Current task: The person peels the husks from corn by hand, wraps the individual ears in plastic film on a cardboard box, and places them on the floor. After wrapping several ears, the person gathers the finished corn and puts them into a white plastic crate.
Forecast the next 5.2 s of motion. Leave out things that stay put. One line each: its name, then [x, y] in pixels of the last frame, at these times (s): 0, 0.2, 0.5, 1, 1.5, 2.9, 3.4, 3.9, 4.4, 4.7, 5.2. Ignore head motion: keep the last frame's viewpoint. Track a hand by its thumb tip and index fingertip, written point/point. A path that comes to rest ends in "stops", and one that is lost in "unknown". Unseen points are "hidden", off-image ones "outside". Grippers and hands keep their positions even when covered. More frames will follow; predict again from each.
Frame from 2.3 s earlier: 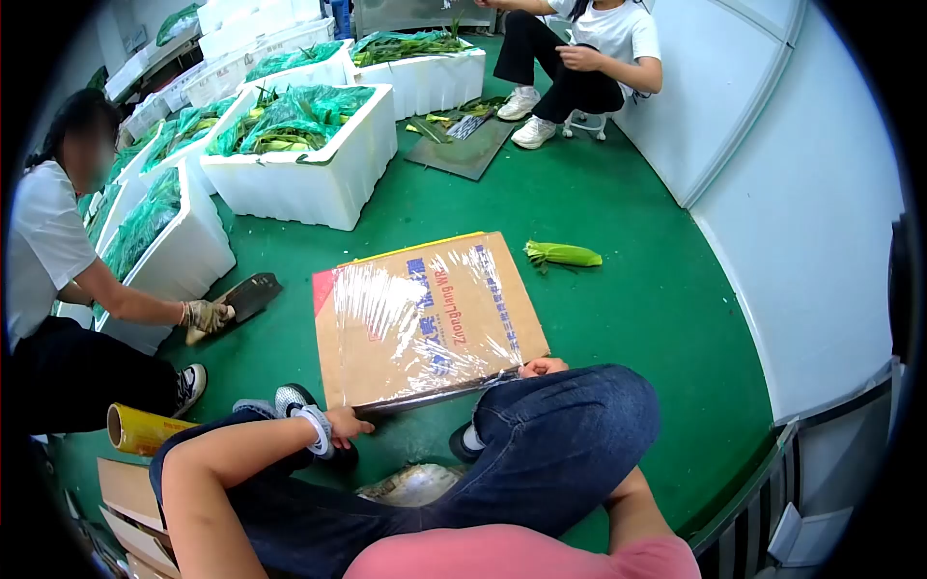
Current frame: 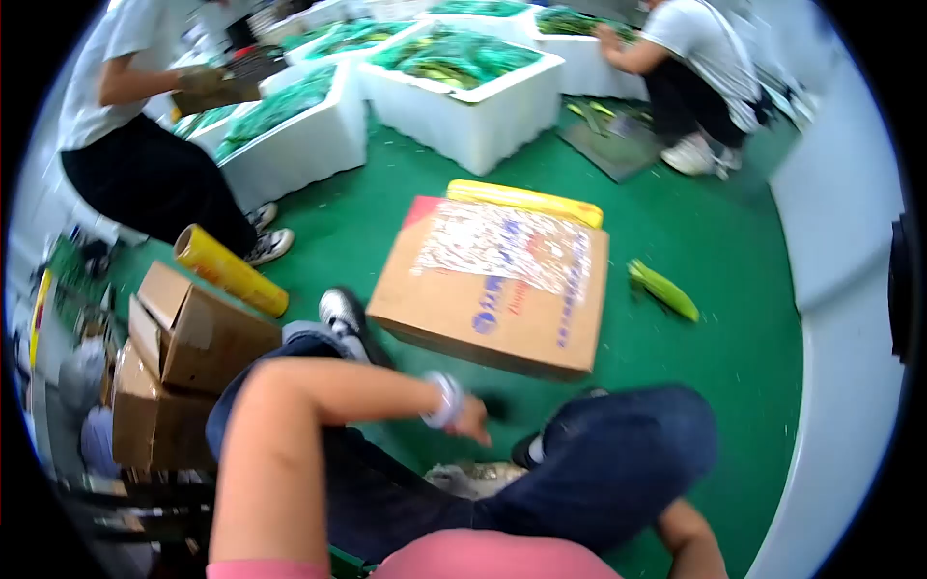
brown cardboard box: [492, 287] [492, 287] [500, 279] [507, 281] [537, 290] [536, 292] [553, 286] [568, 275] stops
clear plastic film sheet: [504, 246] [504, 246] [504, 246] [514, 251] [534, 262] [561, 262] [571, 262] [590, 245] [575, 268] [575, 273] [559, 254]
pale green ear of corn: hidden hidden hidden hidden hidden [643, 118] [643, 118] [643, 118] [643, 118] [643, 118] [727, 329]
left hand: [486, 443]/[461, 436] [449, 284]/[422, 289] [427, 249]/[388, 244] [444, 254]/[404, 244] [470, 295]/[431, 277] [438, 210]/[456, 226] [467, 223]/[483, 230] [529, 295]/[521, 270] [454, 320]/[455, 317] [439, 329]/[451, 324] [428, 311]/[426, 319]

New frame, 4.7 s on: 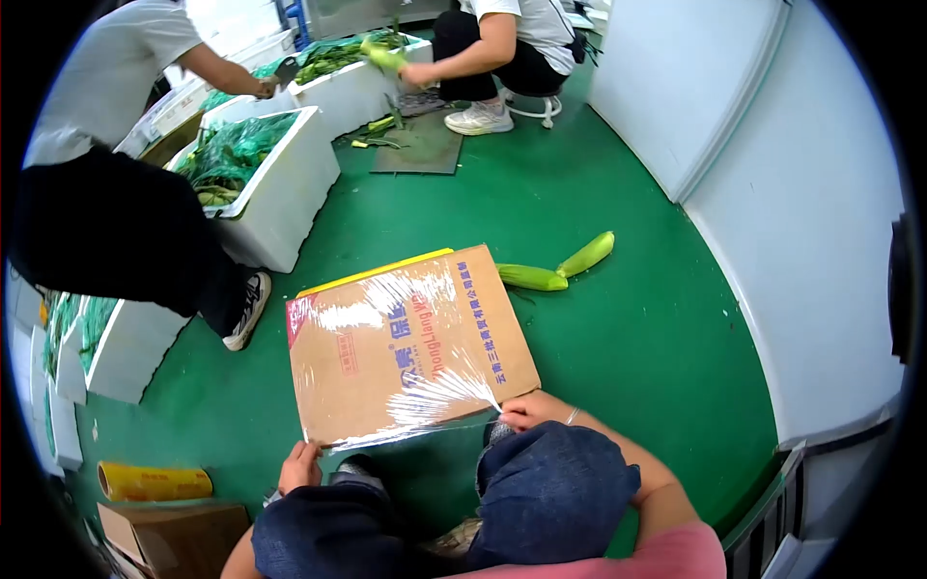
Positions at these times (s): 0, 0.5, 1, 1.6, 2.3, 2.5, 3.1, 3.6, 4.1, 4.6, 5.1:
clear plastic film sheet: [394, 355] [370, 344] stops
pale green ear of corn: [587, 255] [605, 280] [618, 305] [262, 361] [276, 378] [282, 392] [342, 431] [373, 411] [370, 391] [326, 379] [330, 385]
left hand: [315, 466]/[321, 456] [300, 450]/[302, 458] [285, 413]/[288, 418] [307, 355]/[310, 328] [298, 347]/[331, 354] [307, 351]/[341, 359] [364, 373]/[399, 383] [384, 366]/[432, 376] [376, 353]/[428, 364] [312, 346]/[361, 336] [340, 355]/[393, 352]
right hand: [512, 416]/[513, 423] [587, 274]/[605, 267] [614, 299]/[631, 295] [354, 420]/[336, 359] [366, 439]/[368, 413] [364, 443]/[368, 427] [371, 423]/[392, 443] [416, 398]/[418, 425] [416, 422]/[430, 424] [372, 421]/[388, 413] [380, 410]/[395, 415]

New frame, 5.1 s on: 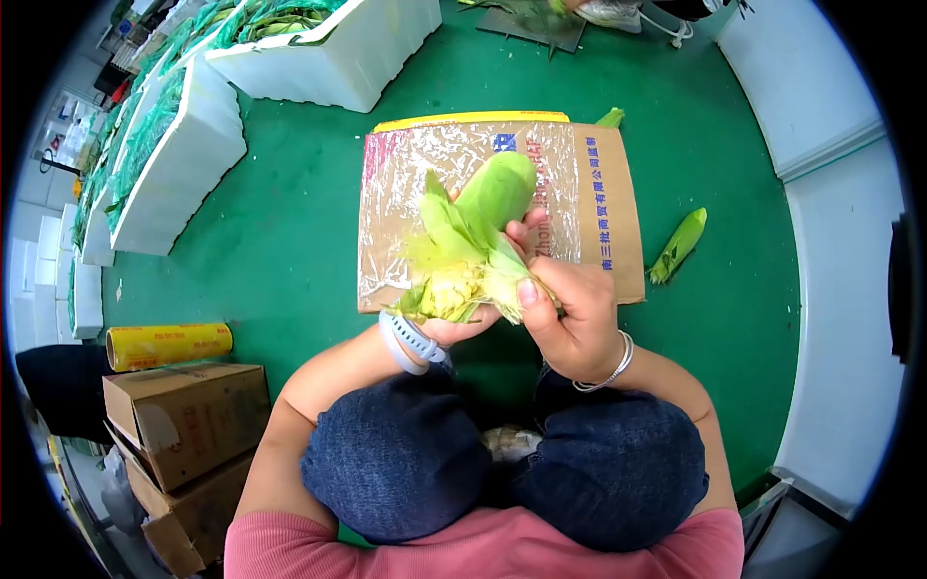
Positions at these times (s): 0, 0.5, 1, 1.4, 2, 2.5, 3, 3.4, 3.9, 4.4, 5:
clear plastic film sheet: [435, 174] [435, 174] [435, 174] [435, 174] [435, 174] [435, 174] [435, 174] [435, 174] [508, 207] [494, 193] [479, 188]
pale green ear of corn: [477, 232] [462, 216] [421, 201] [416, 203] [407, 204] [413, 207] [404, 214] [416, 223] [440, 202] [498, 234] [464, 240]
left hand: [457, 198]/[537, 209] [486, 231]/[505, 218] [419, 203]/[476, 230] [439, 232]/[444, 182] [459, 272]/[446, 177] [500, 305]/[494, 255] [490, 311]/[480, 263] [504, 324]/[494, 280] [431, 248]/[417, 186] [459, 261]/[485, 213] [419, 300]/[400, 280]
right hand: [522, 284]/[533, 296] [486, 285]/[508, 230] [440, 327]/[475, 215] [445, 338]/[453, 245] [448, 335]/[452, 315] [452, 334]/[457, 305] [444, 329]/[443, 300] [448, 337]/[443, 304] [570, 288]/[600, 290] [603, 259]/[603, 263] [465, 264]/[453, 211]

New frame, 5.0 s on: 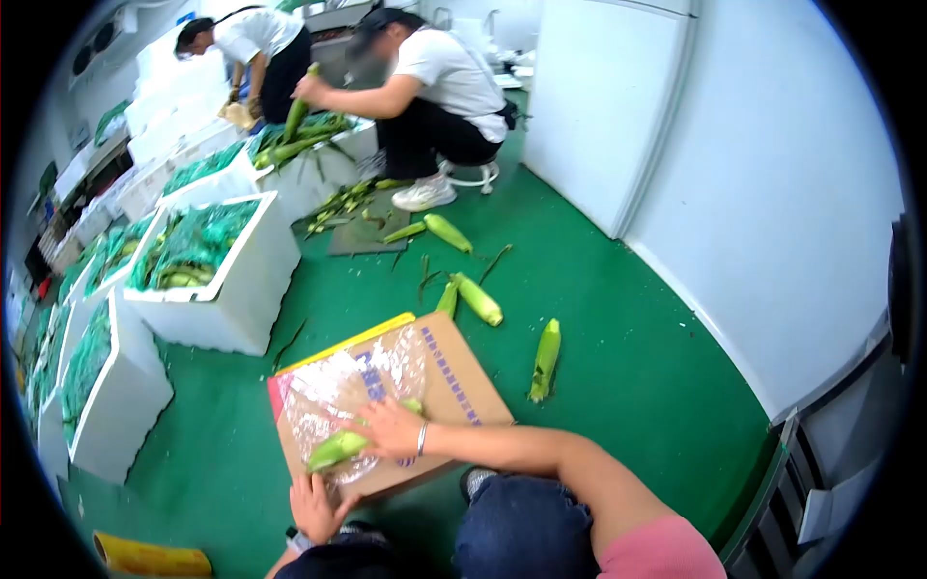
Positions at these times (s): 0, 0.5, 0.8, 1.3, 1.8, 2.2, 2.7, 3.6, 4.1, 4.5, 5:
clear plastic film sheet: [355, 398] [341, 434] [354, 408] [332, 379] [326, 403] [341, 384] stops
pale green ear of corn: [359, 439] [396, 483] [415, 463] [370, 402] [362, 548] [294, 457] [366, 452] [615, 324] stops
green ear of corn: [545, 360] [545, 360] [545, 360] [545, 360] [545, 360] [545, 360] [545, 360] [545, 360] [520, 335] [355, 418] [354, 443]
left hand: [343, 489]/[323, 478] [305, 523]/[314, 531] [373, 465]/[374, 473] [383, 421]/[358, 377] [347, 550]/[367, 528] [284, 439]/[301, 419] [350, 407]/[337, 415] [413, 433]/[430, 440] [410, 436]/[417, 427] [332, 389]/[368, 398] [346, 410]/[372, 412]
right hand: [363, 454]/[341, 421] [393, 493]/[373, 470] [369, 453]/[352, 437] [363, 349]/[362, 343] [376, 373]/[377, 363] [365, 466]/[346, 438] [431, 443]/[426, 425] [568, 349]/[586, 342] [516, 382]/[512, 367] [391, 427]/[379, 437] [382, 460]/[365, 448]

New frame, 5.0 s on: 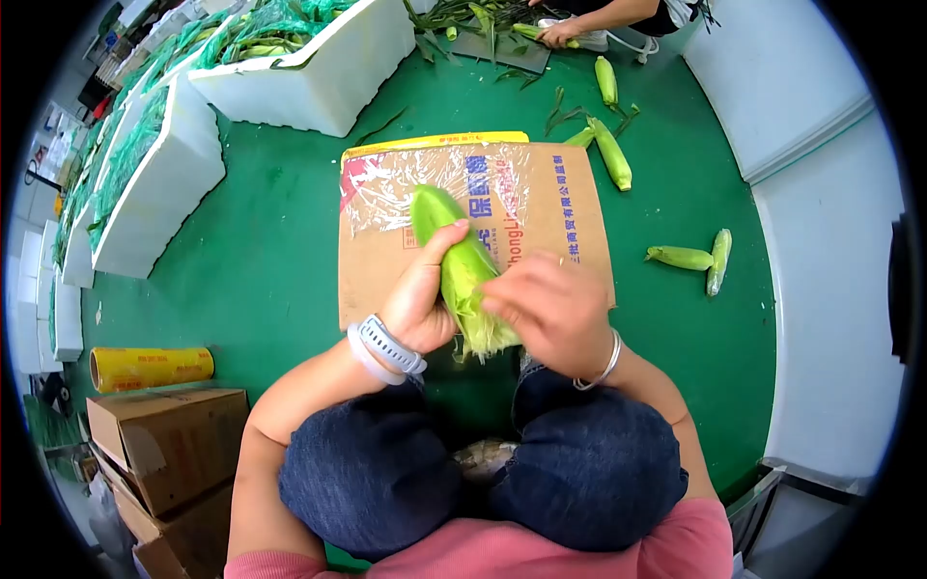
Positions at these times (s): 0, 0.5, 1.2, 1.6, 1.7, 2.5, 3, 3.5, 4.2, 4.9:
green ear of corn: [459, 269] [479, 261] [465, 291] [481, 298] [483, 297] [513, 267] [511, 284] [520, 275] [522, 282] [525, 284]
left hand: [462, 219]/[490, 233] [501, 238]/[511, 243] [467, 235]/[502, 250] [487, 242]/[514, 254] [489, 242]/[517, 256] [504, 228]/[540, 246] [500, 268]/[502, 250] [472, 263]/[470, 280] [508, 304]/[482, 315] [532, 367]/[502, 362]
right hand: [495, 308]/[484, 284] [521, 262]/[503, 267] [480, 347]/[469, 281] [493, 291]/[489, 269] [495, 291]/[490, 269] [548, 263]/[536, 248] [534, 249]/[526, 247] [571, 258]/[559, 249] [570, 231]/[539, 229] [592, 233]/[561, 223]

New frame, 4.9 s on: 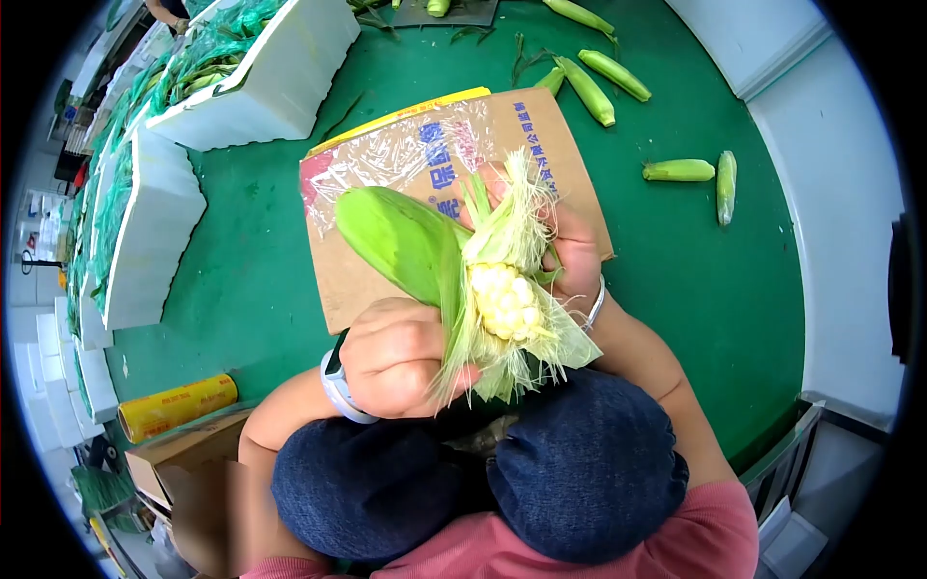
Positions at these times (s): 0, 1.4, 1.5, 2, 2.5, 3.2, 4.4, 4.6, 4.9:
clear plastic film sheet: [398, 162] [438, 165] [445, 156] [393, 181] [407, 188] [363, 157] [476, 144] stops
green ear of corn: [452, 268] [411, 130] [414, 139] [403, 149] [443, 241] [434, 148] [526, 236] [605, 263] [691, 187]
left hand: [482, 363]/[440, 365] [369, 181]/[368, 139] [367, 182]/[369, 139] [364, 200]/[346, 168] [319, 292]/[323, 306] [444, 185]/[426, 129] [480, 145]/[463, 151] [604, 222]/[588, 272] [569, 216]/[565, 265]
right hand: [532, 186]/[485, 184] [512, 185]/[521, 192] [549, 160]/[543, 168] [412, 170]/[393, 130] [463, 266]/[441, 218] [452, 106]/[445, 102] [566, 283]/[569, 242] [665, 231]/[664, 218] [678, 226]/[693, 233]

